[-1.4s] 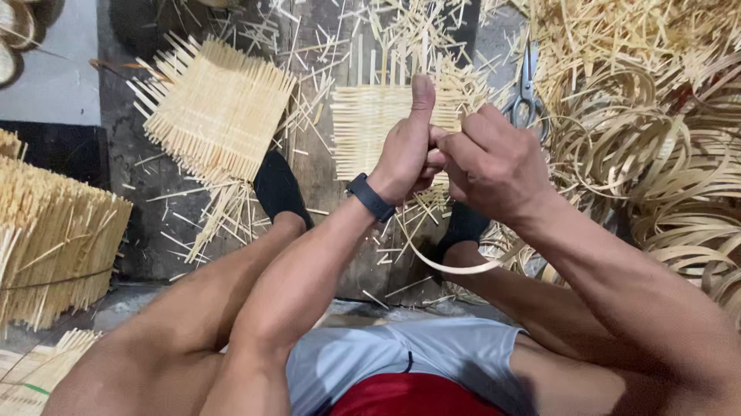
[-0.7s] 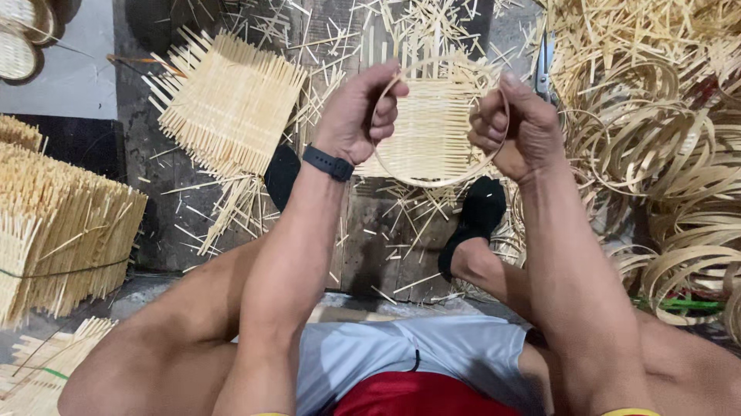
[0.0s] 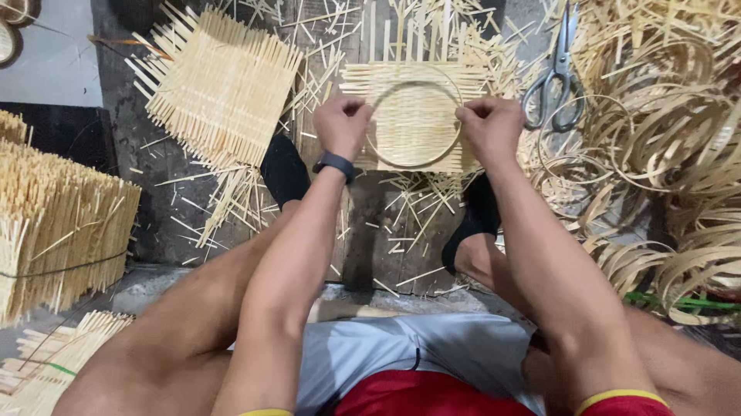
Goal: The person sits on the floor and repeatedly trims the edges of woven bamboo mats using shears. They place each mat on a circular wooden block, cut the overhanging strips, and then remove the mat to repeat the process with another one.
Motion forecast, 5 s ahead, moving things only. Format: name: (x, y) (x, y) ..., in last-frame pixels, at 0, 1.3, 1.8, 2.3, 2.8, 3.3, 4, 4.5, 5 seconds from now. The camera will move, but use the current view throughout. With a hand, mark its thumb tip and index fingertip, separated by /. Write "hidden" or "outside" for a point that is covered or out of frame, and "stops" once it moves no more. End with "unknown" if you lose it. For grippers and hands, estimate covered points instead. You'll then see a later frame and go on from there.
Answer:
large metal shears: (559, 69) (559, 69) (559, 69) (559, 69) (559, 69) (559, 69) (560, 76) (522, 107) (495, 94)
round wooden block with handle: hidden hidden hidden hidden hidden (426, 112) (426, 96) (427, 101) (441, 106)
woven bamboo mat: (413, 117) (413, 117) (428, 103) (436, 60) (426, 104) (477, 128) (480, 62) (468, 62) (482, 65)
thin bamboo hoop: (413, 116) (418, 119) (424, 120) (427, 113) (416, 131) (431, 121) (428, 108) (425, 99) (440, 105)
left hand: (370, 105)/(364, 101) (373, 106)/(368, 104) (416, 73)/(417, 61) (413, 64)/(411, 72) (418, 76)/(409, 82) (408, 157)/(435, 143) (437, 134)/(425, 74) (440, 134)/(423, 74) (438, 139)/(449, 75)
right hand: (459, 110)/(464, 105) (464, 120)/(470, 120) (388, 163)/(404, 113) (405, 136)/(406, 115) (439, 71)/(433, 86) (532, 156)/(524, 133) (531, 132)/(550, 119) (505, 143)/(529, 123) (492, 131)/(521, 107)

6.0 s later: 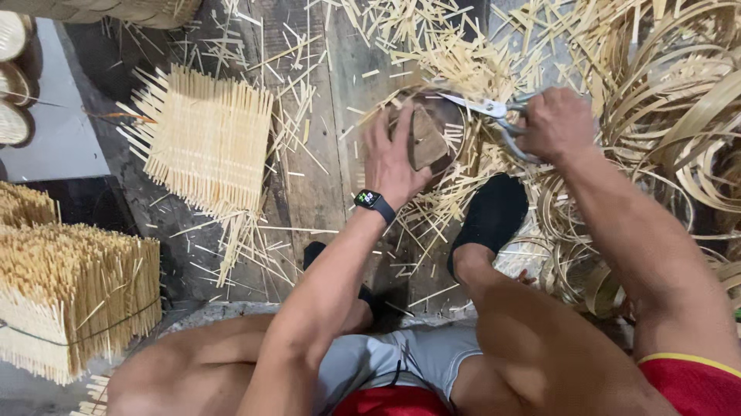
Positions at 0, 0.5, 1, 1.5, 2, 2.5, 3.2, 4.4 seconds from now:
large metal shears: (496, 110) (497, 107) (496, 109) (488, 111) (481, 108) (495, 113) (577, 57) (568, 60)
round wooden block with handle: (419, 134) (416, 128) (415, 132) (413, 135) (422, 134) (424, 140) (428, 146) (431, 152)
woven bamboo mat: (419, 134) (414, 128) (415, 131) (413, 133) (422, 133) (424, 141) (430, 146) (431, 152)
thin bamboo hoop: (418, 132) (414, 127) (415, 131) (413, 134) (422, 133) (423, 140) (430, 146) (431, 152)
left hand: (430, 167)/(405, 104) (436, 161)/(396, 101) (420, 164)/(400, 108) (442, 163)/(420, 103) (440, 169)/(420, 100) (412, 180)/(447, 117) (413, 103)/(401, 91) (390, 149)/(388, 148)
right hand: (511, 125)/(540, 116) (518, 125)/(542, 123) (516, 119)/(536, 115) (501, 135)/(538, 110) (500, 130)/(536, 107) (521, 136)/(544, 122) (539, 115)/(580, 90) (473, 150)/(476, 152)

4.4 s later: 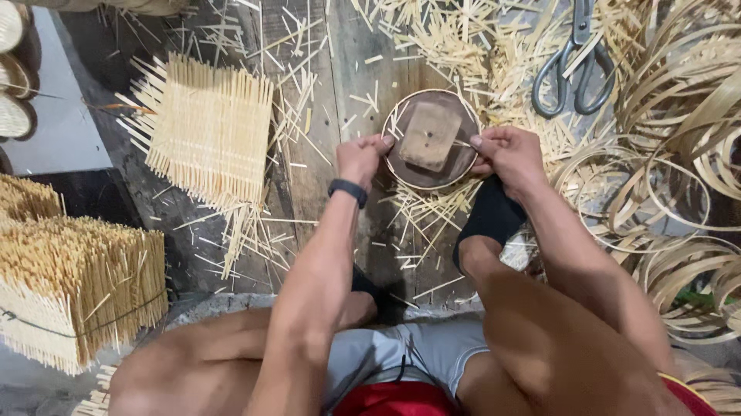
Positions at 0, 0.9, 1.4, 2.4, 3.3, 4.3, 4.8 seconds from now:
round wooden block with handle: (431, 140) (446, 151) (495, 157) (400, 139) (385, 144) hidden hidden
woven bamboo mat: (431, 140) (436, 120) (386, 130) hidden hidden hidden hidden
thin bamboo hoop: (431, 140) (436, 122) (386, 130) hidden hidden hidden hidden
woven bamboo mat: (210, 132) (210, 132) (210, 132) (210, 132) (251, 98) (400, 136) (404, 157)
left hand: (388, 137)/(386, 136) (421, 125)/(418, 105) (346, 132)/(349, 129) (306, 132)/(284, 108) (301, 157)/(305, 154) (341, 149)/(325, 131) (239, 126)/(206, 112)
right hand: (475, 138)/(478, 139) (446, 142)/(455, 144) (544, 157)/(502, 128) (449, 142)/(442, 138) (503, 112)/(474, 118) (547, 94)/(577, 78) outside

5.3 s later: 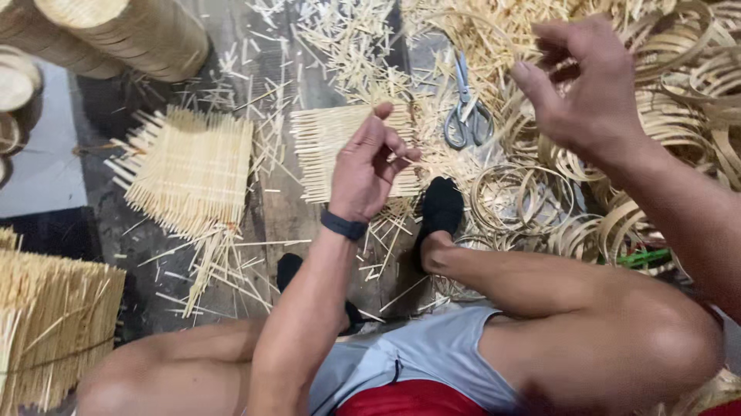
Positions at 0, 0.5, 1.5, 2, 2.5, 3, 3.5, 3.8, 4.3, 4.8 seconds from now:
woven bamboo mat: (347, 150) (347, 150) (347, 150) (347, 150) (347, 150) (347, 150) (347, 150) (368, 150) (370, 147) (367, 168)
thin bamboo hoop: hidden (397, 212) (377, 164) (362, 161) (360, 168) (363, 170) (368, 175) (372, 167) (375, 166) (372, 182)
left hand: (372, 122)/(390, 107) (355, 93)/(375, 136) (330, 121)/(331, 135) (317, 150)/(313, 154) (325, 168)/(319, 166) (327, 166)/(323, 167) (333, 169)/(329, 173) (357, 133)/(356, 126) (360, 134)/(362, 129) (363, 140)/(356, 154)
right hand: (519, 79)/(534, 49) (390, 180)/(391, 164) (418, 110)/(438, 138) (397, 153)/(400, 147) (393, 158)/(397, 152) (394, 161)/(400, 156) (400, 164)/(403, 160) (356, 220)/(357, 166) (357, 211)/(352, 171) (379, 130)/(379, 147)

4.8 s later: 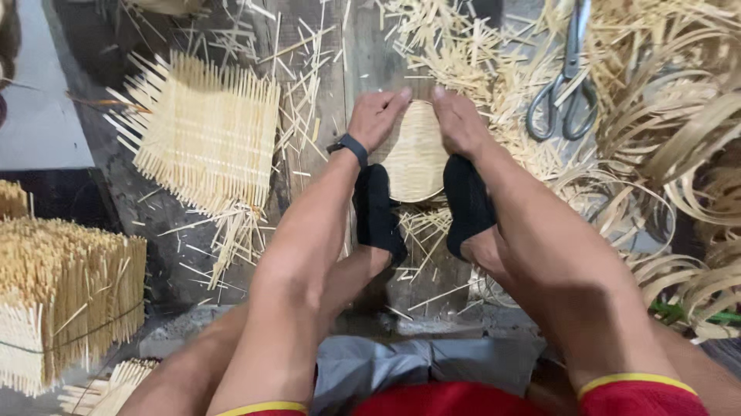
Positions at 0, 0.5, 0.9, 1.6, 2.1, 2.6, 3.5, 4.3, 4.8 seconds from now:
large metal shears: (570, 72) (570, 72) (566, 81) (481, 120) (505, 118) (498, 120) (492, 126) stops
round wooden block with handle: hidden (411, 142) (405, 146) (416, 136) (428, 138) (423, 141) stops
woven bamboo mat: (413, 148) (430, 164) (418, 149) (419, 132) (435, 132) (431, 135) (425, 140) (432, 138) (432, 136)
thin bamboo hoop: (413, 151) (414, 144) (415, 141) (416, 135) (427, 137) (422, 140) stops
left hand: (409, 91)/(396, 108) (389, 187)/(402, 177) (428, 164)/(393, 111) (451, 143)/(379, 120) (443, 173)/(413, 102) (459, 157)/(400, 119) (443, 174)/(432, 109) (440, 178)/(432, 119) (445, 166)/(407, 108)
right hand: (436, 82)/(430, 103) (572, 144)/(578, 138) (540, 131)/(561, 115) (487, 143)/(516, 129) (515, 137)/(542, 124) (503, 147)/(534, 127) (507, 139)/(529, 126) (503, 136)/(523, 127) (497, 138)/(528, 124)

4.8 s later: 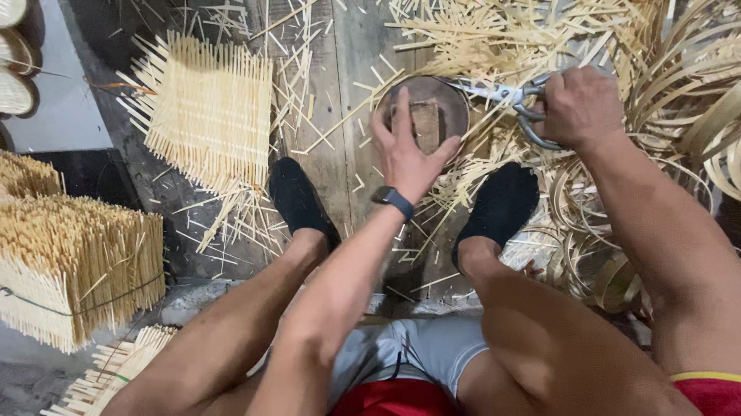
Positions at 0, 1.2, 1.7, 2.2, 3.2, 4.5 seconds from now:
large metal shears: (509, 95) (591, 44) stops
round wooden block with handle: (424, 121) (439, 144) (440, 139) (446, 126) (473, 146) (412, 120)
woven bamboo mat: (424, 121) (439, 142) (441, 139) (446, 128) (404, 137) hidden
thin bamboo hoop: (424, 121) (439, 142) (441, 139) (446, 128) (404, 137) hidden
woven bamboo mat: (211, 112) (211, 112) (211, 112) (211, 112) (211, 112) (195, 104)
left hand: (451, 147)/(407, 84) (436, 97)/(433, 89) (397, 126)/(391, 130) (397, 143)/(406, 145) (361, 114)/(371, 116) (262, 129)/(237, 116)
right hand: (520, 113)/(559, 96) (472, 131)/(479, 114) (480, 140)/(487, 147) (482, 147)/(480, 152) (506, 153)/(483, 130) (465, 137)/(457, 140)

